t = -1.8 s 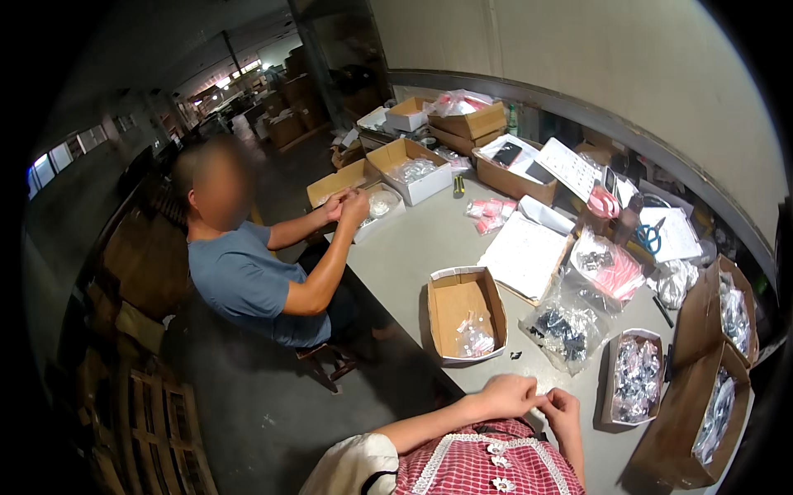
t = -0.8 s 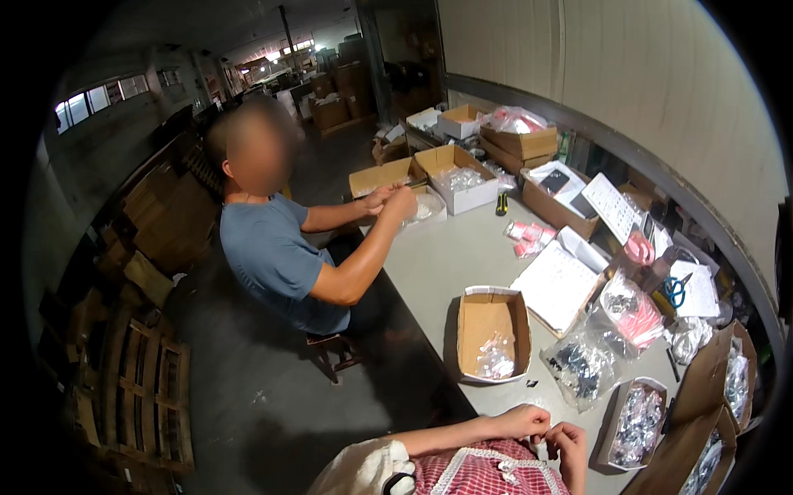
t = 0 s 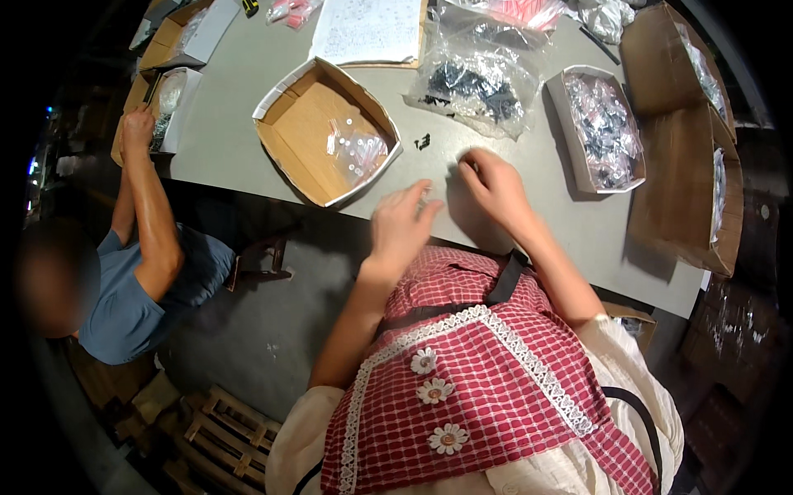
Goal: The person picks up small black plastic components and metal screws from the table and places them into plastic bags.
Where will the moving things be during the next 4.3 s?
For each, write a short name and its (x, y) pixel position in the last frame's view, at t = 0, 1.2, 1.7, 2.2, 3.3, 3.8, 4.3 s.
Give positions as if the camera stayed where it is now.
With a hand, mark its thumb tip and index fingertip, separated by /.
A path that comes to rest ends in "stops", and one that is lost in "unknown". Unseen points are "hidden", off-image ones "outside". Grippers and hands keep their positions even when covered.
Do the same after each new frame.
small clear zip bag: (421, 205) (468, 169) (396, 192) (449, 162) (476, 170) (483, 193) (552, 156)
small black screw: (423, 142) (423, 142) (444, 140) (464, 138) hidden hidden hidden
left hand: (438, 204)/(428, 185) (472, 179)/(472, 151) (408, 200)/(399, 178) (457, 172)/(453, 148) (460, 151)/(460, 150) (476, 169)/(470, 170) (331, 124)/(308, 125)
right hand: (460, 172)/(463, 167) (483, 167)/(476, 154) (416, 153)/(423, 141) (482, 137)/(475, 137) (491, 154)/(485, 143) (490, 175)/(491, 179) (549, 145)/(550, 156)

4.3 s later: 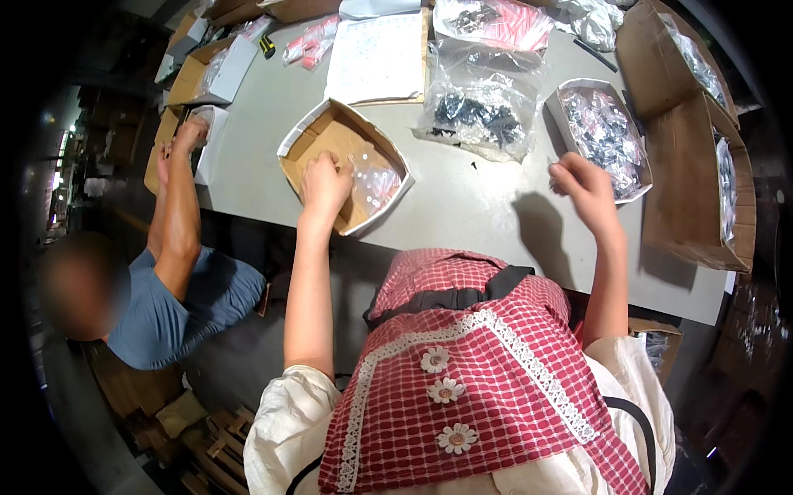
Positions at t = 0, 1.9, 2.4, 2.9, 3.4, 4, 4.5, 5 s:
small clear zip bag: hidden (476, 221) (467, 193) (458, 225) (459, 208) (458, 214) (460, 222) (455, 200)
left hand: (353, 162)/(333, 164) (476, 203)/(472, 186) (393, 157)/(388, 153) (458, 216)/(458, 228) (448, 207)/(451, 207) (454, 203)/(451, 209) (460, 212)/(458, 222) (454, 207)/(451, 188)
right hand: (552, 170)/(555, 180) (492, 218)/(491, 220) (490, 201)/(490, 208) (458, 230)/(463, 237) (468, 213)/(470, 206) (461, 219)/(471, 226) (464, 215)/(472, 228) (462, 197)/(466, 208)

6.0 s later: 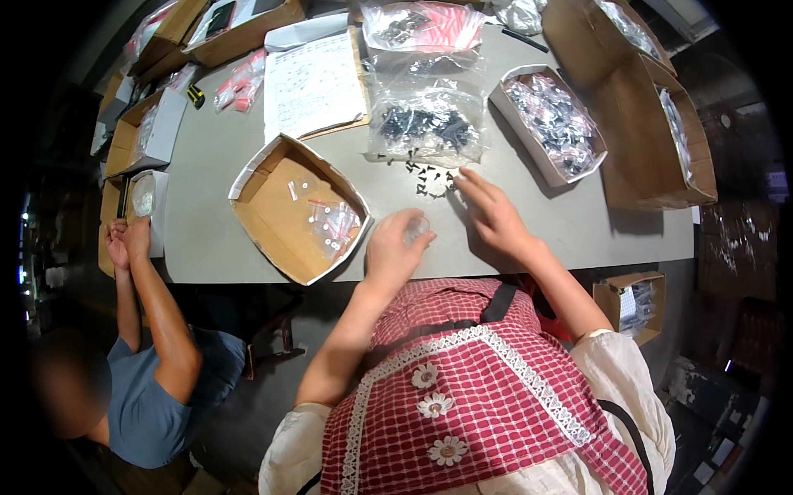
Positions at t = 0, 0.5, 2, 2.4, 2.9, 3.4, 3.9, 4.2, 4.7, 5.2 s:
small clear zip bag: (416, 229) (424, 232) (433, 221) (429, 222) (442, 227) (458, 211) (452, 230) (452, 234) (466, 206) hidden
small clear zip bag: (299, 189) (299, 189) (299, 189) (299, 189) (299, 189) (299, 189) (299, 189) (299, 189) (293, 190) (403, 222)
left hand: (430, 236)/(418, 216) (435, 238)/(426, 219) (443, 229)/(435, 209) (439, 228)/(430, 209) (450, 236)/(445, 214) (444, 227)/(439, 204) (446, 210)/(443, 215) (445, 215)/(442, 221) (296, 185)/(279, 185) (407, 231)/(397, 195)
right hand: (472, 211)/(460, 181) (475, 192)/(466, 180) (483, 196)/(477, 190) (482, 234)/(479, 223) (466, 232)/(457, 220) (470, 207)/(471, 203) (458, 215)/(456, 213) (457, 219)/(460, 231) (485, 191)/(476, 183) (412, 222)/(411, 190)

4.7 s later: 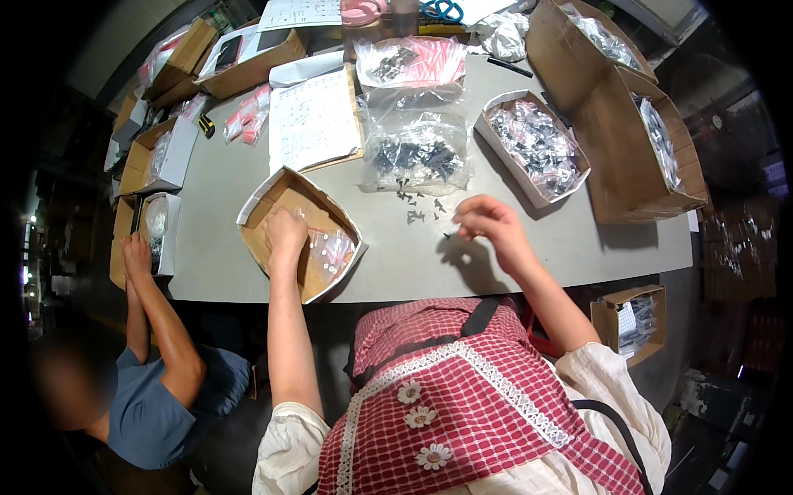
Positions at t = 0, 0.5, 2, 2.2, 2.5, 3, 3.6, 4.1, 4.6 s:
small clear zip bag: (299, 217) (393, 245) (424, 277) (428, 278) (428, 281) (429, 270) (416, 264) (423, 254) (443, 241)
left hand: (302, 212)/(285, 211) (399, 253)/(390, 221) (428, 274)/(425, 282) (430, 275)/(429, 283) (429, 274)/(428, 281) (424, 273)/(418, 272) (429, 269)/(421, 250) (438, 261)/(430, 243) (455, 251)/(447, 226)
right hand: (471, 216)/(463, 209) (402, 245)/(403, 216) (429, 287)/(442, 287) (435, 280)/(440, 290) (433, 281)/(439, 285) (436, 266)/(445, 263) (453, 215)/(450, 206) (473, 225)/(470, 214) (463, 234)/(457, 225)

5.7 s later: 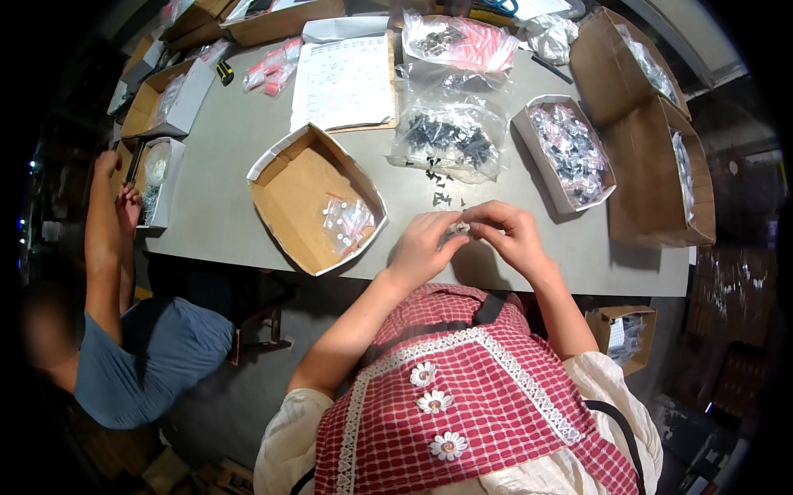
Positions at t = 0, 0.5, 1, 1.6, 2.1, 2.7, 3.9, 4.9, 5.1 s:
small clear zip bag: (457, 229) (448, 231) (444, 231) (475, 221) (466, 248) (463, 232) hidden hidden hidden
small clear zip bag: hidden hidden hidden hidden hidden hidden (405, 237) (453, 241) (450, 249)
left hand: (464, 238)/(460, 216) (461, 238)/(456, 217) (450, 240)/(447, 219) (446, 241)/(445, 220) (468, 219)/(464, 225) (462, 211)/(459, 216) (404, 223)/(402, 220) (443, 234)/(438, 240) (448, 240)/(447, 249)
right hand: (480, 222)/(474, 211) (487, 220)/(492, 219) (464, 227)/(467, 220) (483, 217)/(480, 215) (482, 238)/(479, 221) (476, 221)/(479, 229) (417, 227)/(426, 230) (458, 237)/(459, 242) (454, 244)/(458, 256)

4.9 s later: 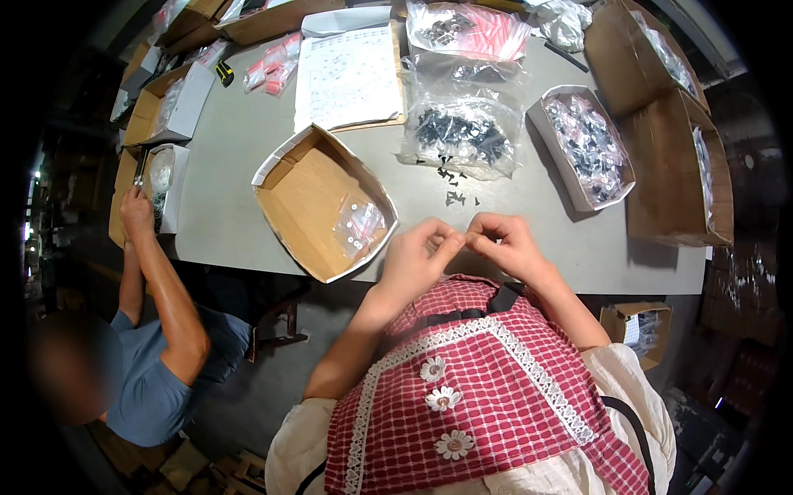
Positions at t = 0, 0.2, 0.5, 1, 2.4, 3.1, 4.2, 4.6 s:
small clear zip bag: (466, 244) (463, 253) (461, 251) (459, 240) (453, 227) (441, 225) (465, 244) (460, 252)
left hand: (455, 238)/(451, 243) (461, 244)/(460, 252) (458, 251)/(451, 256) (462, 248)/(458, 222) (461, 240)/(454, 214) (455, 231)/(446, 209) (455, 222)/(456, 222) (458, 229)/(455, 234)
right hand: (471, 240)/(472, 245) (467, 249)/(471, 261) (464, 250)/(471, 256) (468, 234)/(474, 241) (479, 214)/(469, 203) (474, 210)/(467, 199) (476, 223)/(472, 211) (463, 232)/(469, 240)

